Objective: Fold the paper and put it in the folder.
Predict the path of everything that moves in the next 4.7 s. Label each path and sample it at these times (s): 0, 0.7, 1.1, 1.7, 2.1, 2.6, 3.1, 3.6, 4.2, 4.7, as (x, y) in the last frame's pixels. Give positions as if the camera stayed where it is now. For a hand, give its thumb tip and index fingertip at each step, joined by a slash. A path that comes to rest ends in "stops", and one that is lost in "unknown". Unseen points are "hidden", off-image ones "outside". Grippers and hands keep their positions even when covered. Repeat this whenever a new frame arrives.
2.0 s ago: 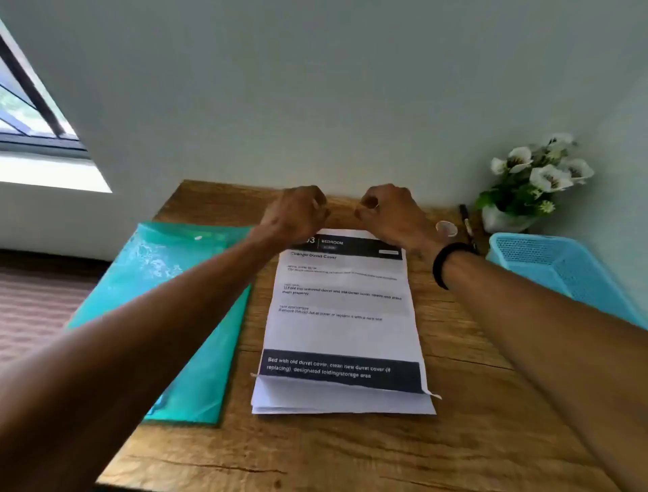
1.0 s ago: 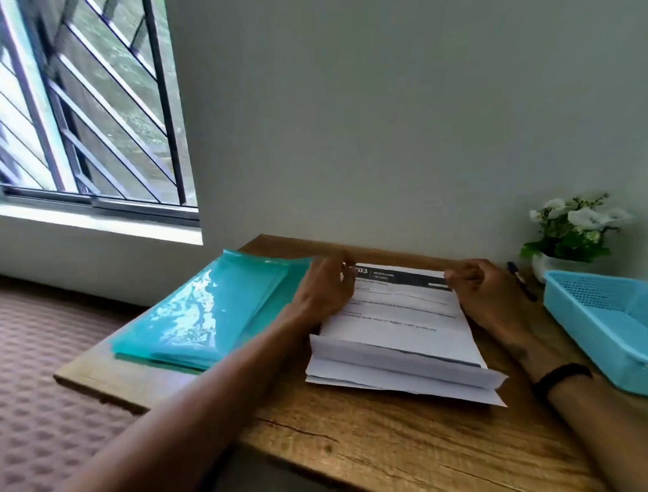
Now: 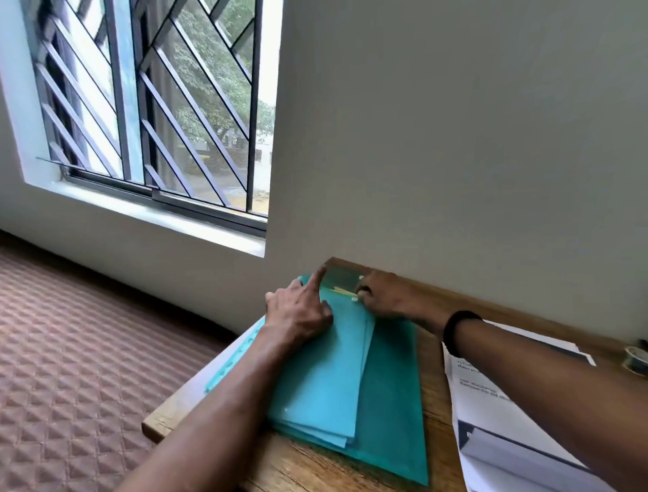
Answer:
printed paper sheet: (516, 421) (516, 421) (516, 421) (516, 421) (526, 403) (538, 401) (542, 402) (553, 384) (555, 399) (551, 391)
white envelope with yellow flap: (324, 365) (302, 374) (355, 304) stops
bunch of white envelopes: hidden (311, 379) (362, 306) (367, 304) stops
teal plastic folder: (329, 370) (304, 389) (301, 406) (305, 400) (311, 376) stops
left hand: (326, 299)/(326, 261) (290, 274)/(298, 277) (310, 309)/(304, 306) (349, 296)/(334, 292) (467, 314)/(450, 335) (472, 317)/(465, 309) (475, 309)/(467, 304) (488, 323)/(483, 307) (479, 318)/(500, 319) (479, 291)/(490, 289)
right hand: (360, 293)/(359, 292) (357, 295)/(350, 289) (399, 250)/(389, 246) (418, 269)/(416, 251) (577, 389)/(576, 362) (614, 389)/(633, 350) (630, 366)/(643, 350) outside outside/(628, 349) (642, 398)/(619, 349)

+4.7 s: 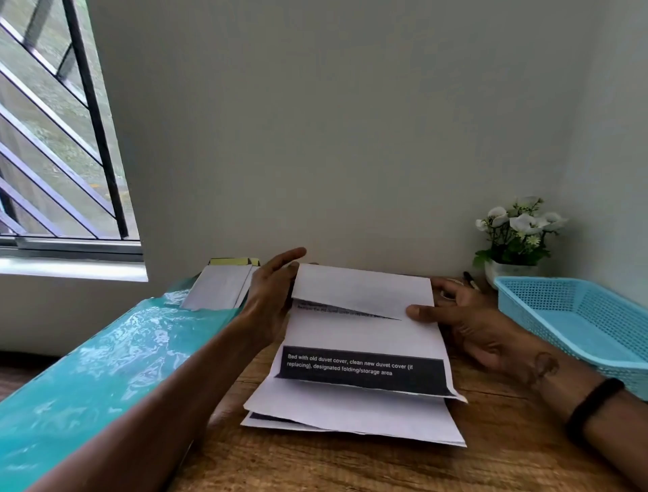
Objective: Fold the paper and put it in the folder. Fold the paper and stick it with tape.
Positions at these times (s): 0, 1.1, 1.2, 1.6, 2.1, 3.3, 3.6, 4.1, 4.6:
printed paper sheet: (364, 330) (370, 297) (368, 294) (373, 280) (373, 276) (372, 303) (365, 312) (378, 342) (378, 342)
white envelope with yellow flap: (215, 299) (215, 299) (215, 299) (215, 299) (215, 299) (215, 299) (215, 299) (229, 280) (222, 278)
left hand: (301, 262)/(310, 258) (315, 281)/(325, 276) (311, 283)/(323, 273) (317, 264)/(325, 276) (296, 249)/(321, 279) (353, 283)/(352, 279) (326, 281)/(325, 285) (253, 280)/(206, 270) (244, 284)/(191, 249)
right hand: (413, 314)/(412, 282) (437, 274)/(423, 273) (423, 282)/(413, 278) (421, 294)/(424, 277) (426, 291)/(422, 279) (397, 296)/(396, 286) (410, 290)/(411, 284) (404, 318)/(409, 300) (399, 325)/(399, 309)

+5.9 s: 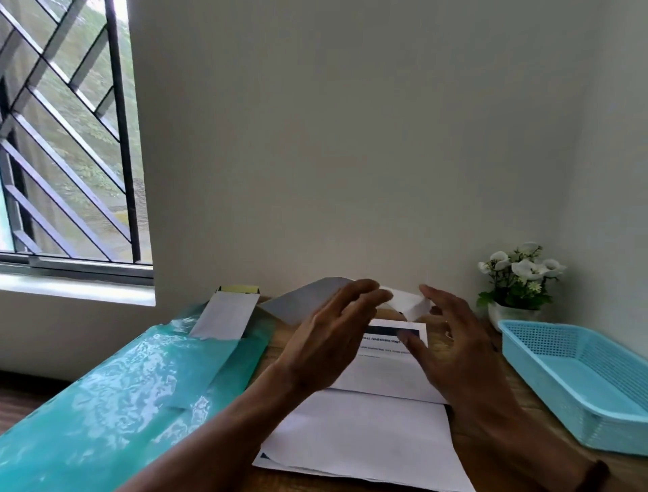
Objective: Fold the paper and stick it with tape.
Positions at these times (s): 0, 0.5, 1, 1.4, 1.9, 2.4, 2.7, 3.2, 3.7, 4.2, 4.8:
printed paper sheet: (385, 377) (385, 377) (385, 377) (385, 377) (385, 377) (385, 377) (385, 377) (382, 377) (428, 295) (421, 294) (410, 313)
white envelope with yellow flap: (329, 296) (323, 305) (331, 322) (343, 331) (338, 339) (354, 334) (323, 315) (307, 311) (279, 317) (273, 320) (272, 320)
left hand: (369, 313)/(384, 292) (374, 354)/(378, 273) (362, 357)/(375, 283) (367, 365)/(382, 290) (384, 386)/(404, 307) (368, 367)/(384, 290) (346, 343)/(336, 280) (344, 320)/(314, 284) (289, 279)/(285, 300) (288, 277)/(282, 303) (287, 273)/(281, 300)
right hand: (400, 331)/(421, 293) (410, 330)/(392, 328) (412, 329)/(393, 325) (410, 341)/(395, 326) (411, 349)/(403, 337) (414, 359)/(417, 337) (430, 309)/(427, 338) (411, 392)/(427, 360) (466, 298)/(471, 286) (463, 298)/(467, 287) (448, 311)/(447, 303)

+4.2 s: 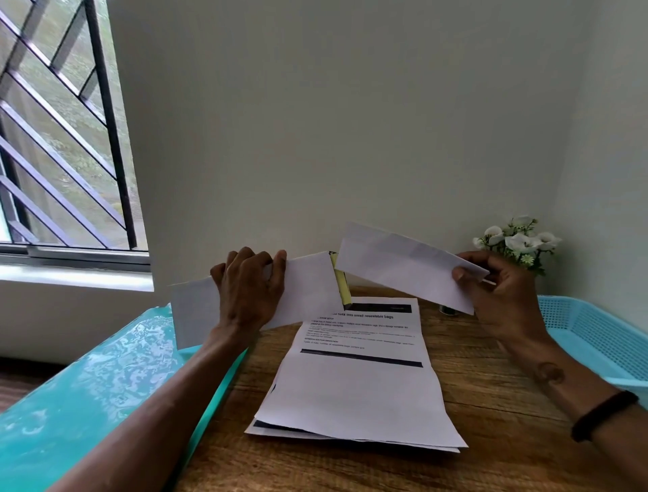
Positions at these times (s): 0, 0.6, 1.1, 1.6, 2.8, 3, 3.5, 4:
printed paper sheet: (407, 266) (396, 286) (401, 294) (398, 295) (399, 270) (395, 280) (386, 290) (381, 285)
white envelope with yellow flap: (263, 297) (262, 297) (263, 296) (257, 295) (261, 307) (250, 308) (243, 313) (239, 311)
left hand: (278, 256)/(273, 281) (277, 252)/(271, 279) (283, 255)/(275, 278) (277, 253)/(272, 276) (326, 294)/(313, 263) (299, 262)/(286, 294) (297, 259)/(278, 292) (289, 253)/(276, 287)
right hand: (452, 271)/(455, 259) (438, 284)/(437, 276) (440, 289)/(438, 283) (430, 292)/(435, 283) (435, 283)/(436, 269) (433, 285)/(432, 273) (436, 300)/(421, 284) (440, 300)/(420, 283)

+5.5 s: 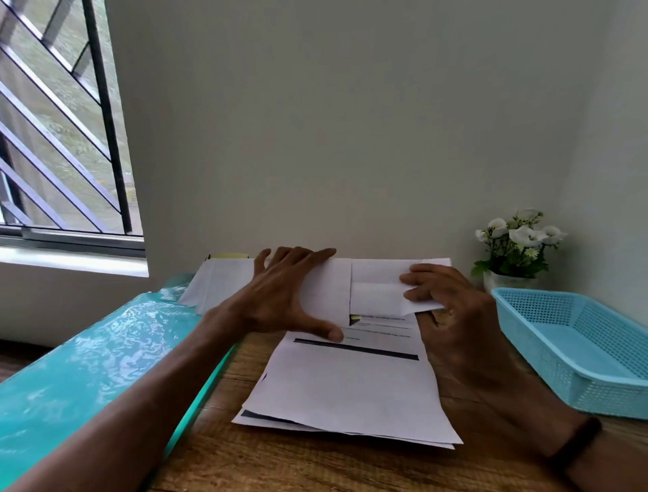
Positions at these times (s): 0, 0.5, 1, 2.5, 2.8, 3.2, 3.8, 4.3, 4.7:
printed paper sheet: (387, 286) (377, 278) (375, 278) hidden hidden hidden hidden hidden hidden
white envelope with yellow flap: (278, 289) (272, 286) (281, 287) (358, 303) (363, 360) (392, 404) (376, 387) (363, 393) (369, 381)
left hand: (337, 325)/(329, 255) (336, 323)/(328, 249) (349, 317)/(334, 243) (347, 272)/(339, 254) (360, 291)/(365, 287) (370, 306)/(373, 304) (363, 269)/(374, 294) (358, 303)/(355, 276) (373, 347)/(374, 321)
right hand: (417, 308)/(411, 297) (434, 297)/(416, 252) (387, 300)/(395, 287) (420, 287)/(428, 273) (415, 301)/(422, 288) (400, 307)/(395, 304) (403, 276)/(388, 268) (395, 311)/(396, 304) (450, 301)/(449, 291)

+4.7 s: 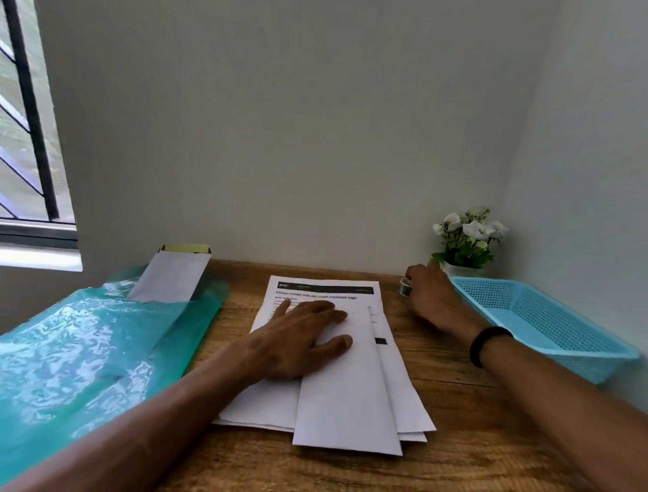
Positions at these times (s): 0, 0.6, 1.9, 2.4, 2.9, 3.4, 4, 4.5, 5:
white envelope with yellow flap: (344, 370) (344, 370) (344, 370) (344, 370) (344, 370) (345, 369) (371, 365) (375, 294) (329, 239)
small tape roll: (406, 288) (364, 286) (363, 301) (311, 273) (250, 295) stops
small piece of tape: hidden hidden hidden (388, 288) (379, 300) (379, 292) (378, 291) (420, 258) (389, 281)
left hand: (346, 336)/(344, 311) (371, 304)/(360, 272) (350, 313)/(349, 289) (303, 283)/(304, 266) (239, 297)/(247, 277) (352, 333)/(312, 310) (342, 332)/(332, 282) (371, 313)/(372, 303) (334, 290)/(329, 273)
right hand: (411, 290)/(410, 280) (373, 310)/(375, 288) (381, 299)/(382, 299) (395, 289)/(394, 289) (387, 297)/(391, 284) (390, 296)/(386, 293) (373, 317)/(378, 288) (400, 285)/(419, 255) (382, 286)/(393, 269)

